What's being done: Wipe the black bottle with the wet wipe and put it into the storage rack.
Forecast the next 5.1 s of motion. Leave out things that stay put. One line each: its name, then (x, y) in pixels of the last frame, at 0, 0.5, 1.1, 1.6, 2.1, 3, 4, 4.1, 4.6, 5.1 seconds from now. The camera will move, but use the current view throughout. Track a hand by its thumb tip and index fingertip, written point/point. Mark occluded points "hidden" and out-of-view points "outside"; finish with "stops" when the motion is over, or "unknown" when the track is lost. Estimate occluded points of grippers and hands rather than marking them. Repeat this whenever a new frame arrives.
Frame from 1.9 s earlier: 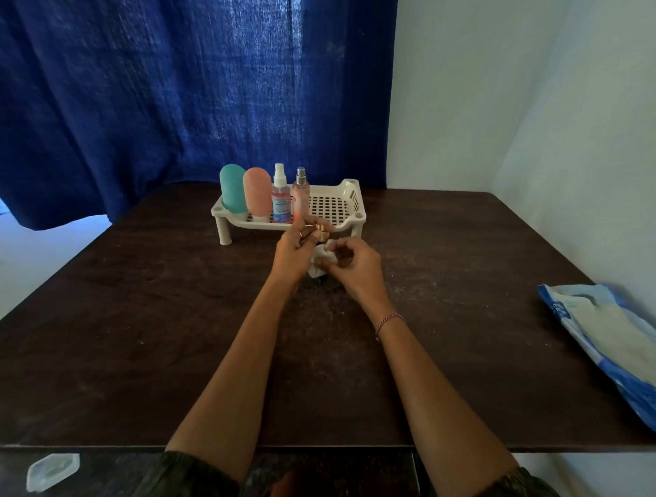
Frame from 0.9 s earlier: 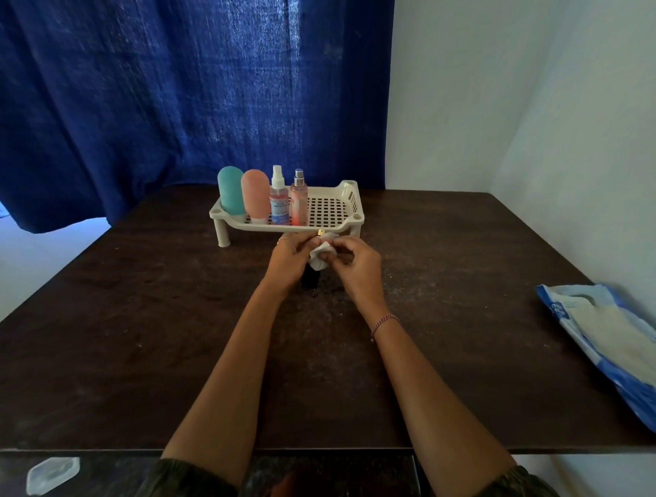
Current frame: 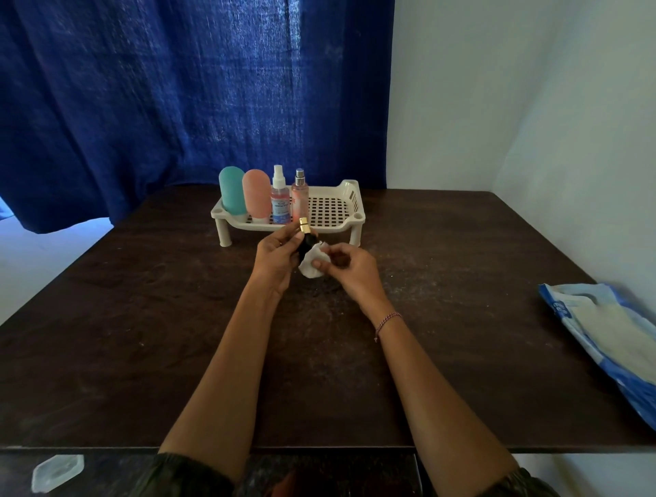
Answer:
black bottle with gold sprayer: (310, 247) (311, 243) (307, 230) (310, 233) (311, 228) (305, 232) (324, 245) (326, 245) (324, 237) (305, 229)
crumpled white wet wipe: (314, 261) (319, 245) (319, 248) (320, 252) (324, 244) (316, 243) (323, 235) (324, 236) (332, 233) (320, 242)
left hand: (299, 236)/(306, 224) (298, 230)/(303, 218) (298, 226)/(305, 218) (306, 232)/(313, 231) (308, 230)/(314, 229) (302, 232)/(306, 226) (321, 239)/(331, 230) (323, 242)/(331, 229) (317, 237)/(326, 226) (295, 232)/(304, 219)
right hand: (315, 262)/(320, 251) (323, 250)/(325, 238) (319, 252)/(322, 237) (321, 254)/(326, 236) (326, 246)/(330, 236) (321, 249)/(317, 235) (328, 246)/(326, 224) (330, 245)/(329, 227) (339, 241)/(341, 222) (319, 255)/(325, 236)

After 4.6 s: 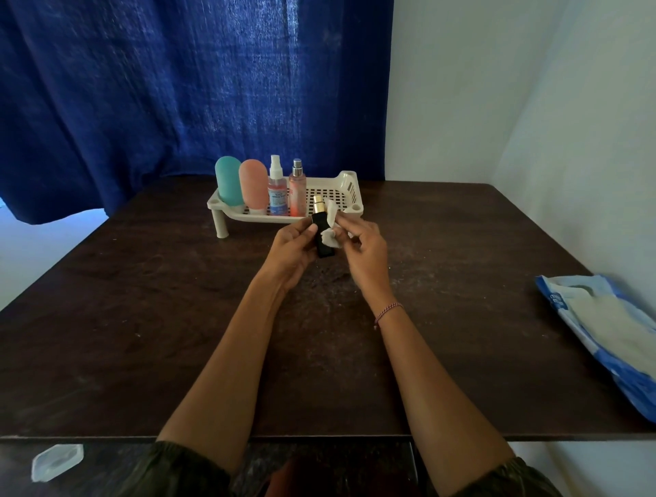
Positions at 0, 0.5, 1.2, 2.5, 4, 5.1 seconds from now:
black bottle with gold sprayer: (322, 229) (303, 221) (309, 223) (307, 217) (328, 195) (316, 198)
crumpled white wet wipe: (330, 224) (318, 233) (321, 231) (335, 229) (353, 276) (353, 276)
left hand: (315, 228)/(324, 217) (293, 223)/(302, 210) (305, 222)/(312, 219) (298, 219)/(302, 210) (316, 207)/(312, 194) (302, 202)/(310, 209)
right hand: (337, 232)/(339, 213) (317, 246)/(323, 227) (328, 238)/(325, 222) (333, 239)/(334, 228) (328, 203)/(333, 185) (320, 208)/(321, 197)

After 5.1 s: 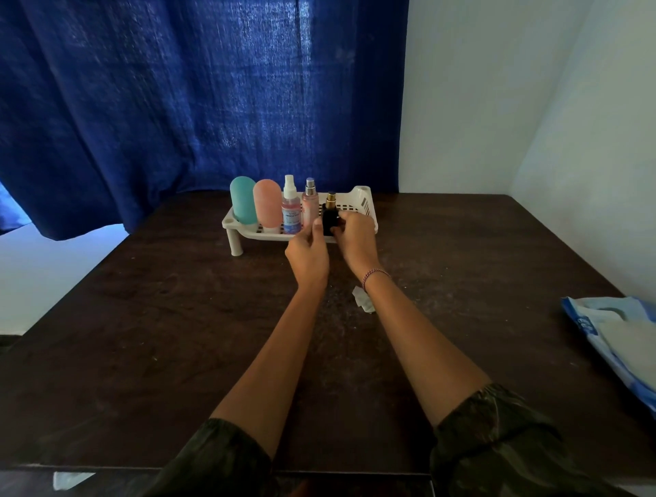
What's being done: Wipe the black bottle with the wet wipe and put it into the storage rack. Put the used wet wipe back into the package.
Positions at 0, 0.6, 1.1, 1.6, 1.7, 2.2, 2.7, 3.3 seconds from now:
crumpled white wet wipe: (364, 299) (364, 299) (364, 299) (379, 303) (380, 306) (423, 302) (549, 293) (613, 365)
left hand: (316, 222)/(324, 228) (311, 221)/(319, 225) (326, 234)/(327, 234) (369, 299)/(368, 283) (370, 301)/(369, 281) (430, 302)/(412, 296) (507, 311)/(499, 303) (570, 362)/(562, 355)
right hand: (334, 226)/(334, 215) (338, 221)/(337, 213) (355, 230)/(354, 221) (367, 288)/(380, 293) (372, 289)/(382, 291) (438, 269)/(434, 267) (561, 279)/(558, 275) (598, 339)/(607, 349)

